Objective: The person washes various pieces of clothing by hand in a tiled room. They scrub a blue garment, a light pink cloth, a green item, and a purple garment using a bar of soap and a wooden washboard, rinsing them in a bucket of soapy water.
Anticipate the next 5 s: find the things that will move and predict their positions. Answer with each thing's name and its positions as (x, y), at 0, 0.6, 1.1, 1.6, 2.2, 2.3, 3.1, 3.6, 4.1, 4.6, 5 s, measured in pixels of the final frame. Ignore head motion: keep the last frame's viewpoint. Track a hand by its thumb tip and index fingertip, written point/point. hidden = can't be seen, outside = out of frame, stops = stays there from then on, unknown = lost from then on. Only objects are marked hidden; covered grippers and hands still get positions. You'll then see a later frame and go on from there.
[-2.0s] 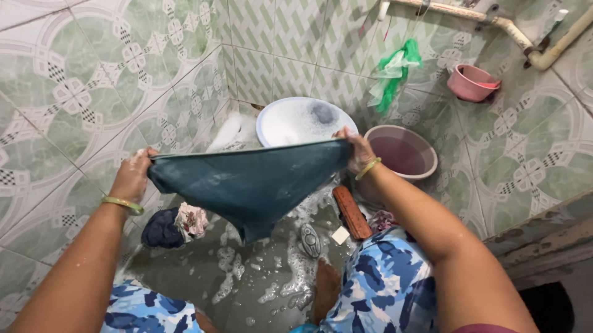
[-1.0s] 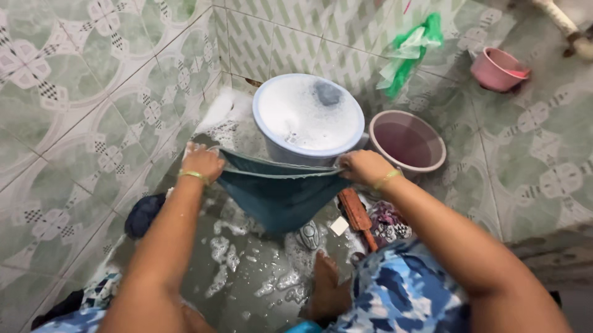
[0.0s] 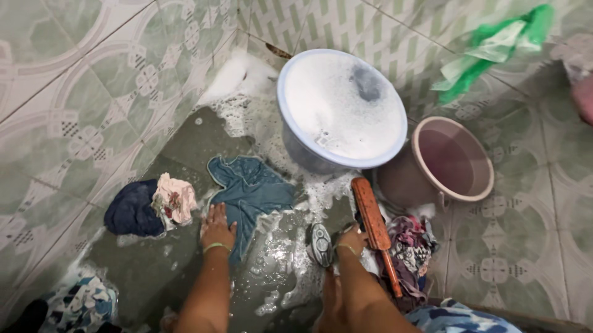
teal blue underwear: (248, 194) (237, 187) (237, 187) (237, 191) (232, 194) (233, 190) (227, 193) (228, 195) (225, 191) (228, 201) (227, 200)
white soap bar: (360, 281) (360, 281) (360, 281) (230, 247) (261, 179) (234, 233) (245, 211) (216, 247) (212, 225) (243, 188) (252, 192)
left hand: (236, 225)/(225, 205) (248, 271)/(240, 249) (249, 275)/(243, 251) (246, 272)/(236, 251) (243, 276)/(234, 255) stops
right hand: (339, 231)/(355, 223) (281, 174)/(289, 154) (283, 159)/(281, 155) (236, 218)/(231, 211) (255, 187)/(255, 191) (246, 210)/(247, 211) (250, 218)/(250, 210) (225, 222)/(220, 221) (217, 224)/(217, 224) (243, 198)/(242, 190) (252, 199)/(255, 194)

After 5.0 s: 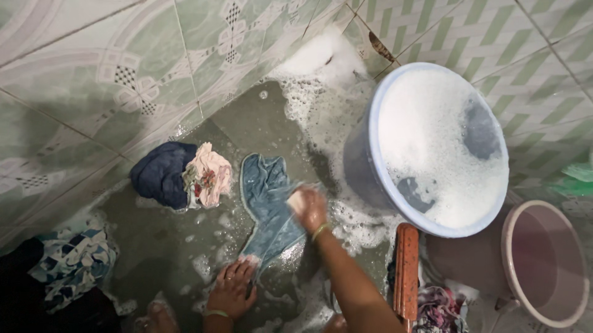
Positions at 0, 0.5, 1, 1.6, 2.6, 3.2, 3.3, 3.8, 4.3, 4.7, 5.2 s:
teal blue underwear: (270, 205) (276, 201) (274, 203) (277, 198) (274, 199) (281, 196) (283, 195) (284, 199) (274, 238) (265, 246) (265, 250)
white soap bar: (296, 201) (321, 189) (297, 192) (255, 252) (313, 188) (254, 243) (270, 232) (381, 288) stops
grey oval scrub brush: (348, 280) (348, 280) (348, 280) (348, 280) (348, 280) (348, 280) (348, 280) (329, 302) (327, 248) (304, 211) (293, 221)
left hand: (254, 288)/(253, 264) (254, 290)/(252, 265) (255, 292)/(254, 268) (256, 292)/(254, 268) (255, 289)/(254, 264) (258, 286)/(257, 262) (258, 286)/(257, 262) (272, 275)/(279, 268) (261, 281)/(264, 262) (254, 302)/(267, 281) (257, 307)/(272, 285)
right hand: (293, 208)/(297, 202) (295, 193)/(301, 191) (284, 191)/(290, 184) (266, 235)/(267, 198) (294, 191)/(305, 181) (265, 240)/(259, 224) (275, 237)/(272, 224) (313, 274)/(337, 262) (312, 227)/(330, 207) (284, 224)/(281, 208) (272, 230)/(274, 224)

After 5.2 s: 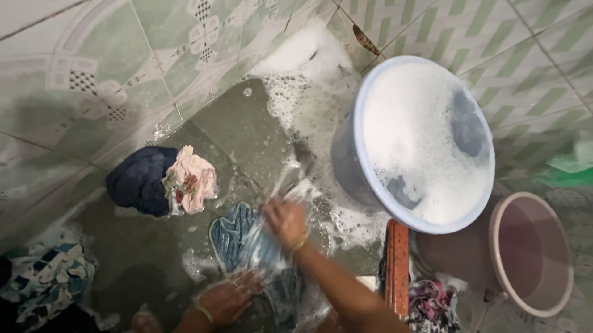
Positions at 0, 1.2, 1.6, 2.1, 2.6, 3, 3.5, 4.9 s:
teal blue underwear: (255, 245) (276, 249) (281, 164) (267, 213) (263, 226) (263, 227) (268, 212) (292, 219)
grey oval scrub brush: (283, 216) (296, 228) (358, 211) (302, 231) (311, 175) (300, 184) (258, 242) (342, 293)
left hand: (248, 300)/(263, 279) (260, 200)/(243, 188) (280, 242)/(278, 225) (256, 263)/(261, 245) (251, 288)/(264, 269) (246, 289)/(259, 271) (243, 286)/(256, 270) (288, 222)/(290, 208)
right hand: (262, 223)/(264, 217) (298, 209)/(309, 195) (348, 199)/(363, 188) (294, 227)/(318, 208) (281, 190)/(284, 172) (258, 227)/(261, 209) (261, 206)/(262, 190) (313, 258)/(289, 251)

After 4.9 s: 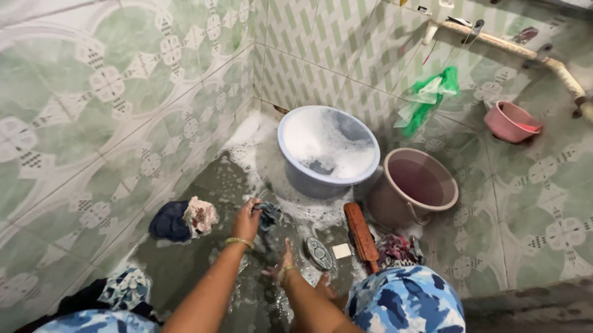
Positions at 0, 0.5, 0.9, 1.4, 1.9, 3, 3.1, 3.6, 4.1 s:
teal blue underwear: (267, 216) (252, 241) (264, 239) (275, 240) (268, 241) (224, 205) (187, 217) (179, 222) (179, 222)
left hand: (259, 211)/(258, 203) (241, 232)/(249, 223) (260, 225)/(268, 220) (271, 230)/(281, 229) (262, 223)/(274, 220) (238, 212)/(223, 201) (233, 215)/(216, 205) (257, 241)/(246, 232) (264, 237)/(258, 232)
right hand: (289, 235)/(280, 250) (265, 228)/(258, 227) (266, 239)/(268, 221) (281, 225)/(282, 212) (260, 246)/(260, 234) (288, 207)/(288, 206) (297, 208)/(298, 205) (386, 218)/(394, 214) (399, 268)/(395, 261)

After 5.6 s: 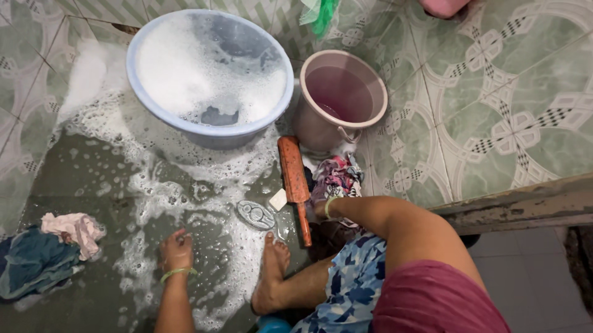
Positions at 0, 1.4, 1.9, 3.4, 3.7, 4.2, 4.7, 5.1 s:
purple bra: hidden (83, 246) (95, 251) (72, 263) (55, 256) (71, 262) (75, 276) (150, 253)
left hand: (188, 235)/(183, 230) (9, 190)/(4, 181) (34, 173)/(29, 168) outside outside outside outside (117, 277)/(109, 268)
right hand: (316, 218)/(317, 218) (115, 191)/(114, 177) (86, 269)/(104, 237) (118, 229)/(117, 228) (140, 227)/(138, 214) (200, 221)/(197, 209) (177, 210)/(175, 200) (215, 186)/(214, 179)

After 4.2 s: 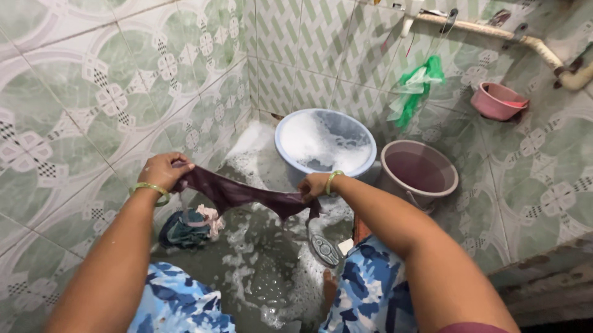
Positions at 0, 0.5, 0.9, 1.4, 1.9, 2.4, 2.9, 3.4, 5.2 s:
white soap bar: (346, 247) (346, 247) (346, 247) (346, 247) (336, 205) (305, 213) (270, 223) (268, 225) (251, 235)
purple bra: (246, 194) (237, 210) (264, 227) (265, 217) (265, 220) (266, 220) (259, 222) (262, 225) (269, 216)
left hand: (192, 168)/(190, 168) (177, 195)/(174, 193) (239, 239)/(235, 235) (278, 273)/(260, 252) (283, 277)/(261, 252) (282, 277)/(262, 252) (282, 278)/(261, 251) stops
right hand: (305, 203)/(304, 198) (292, 196)/(292, 191) (316, 190)/(316, 188) (322, 208)/(335, 205) (321, 217)/(327, 210) (317, 196)/(330, 184) (271, 215)/(269, 204) (307, 151)/(310, 158) (268, 205)/(270, 200)

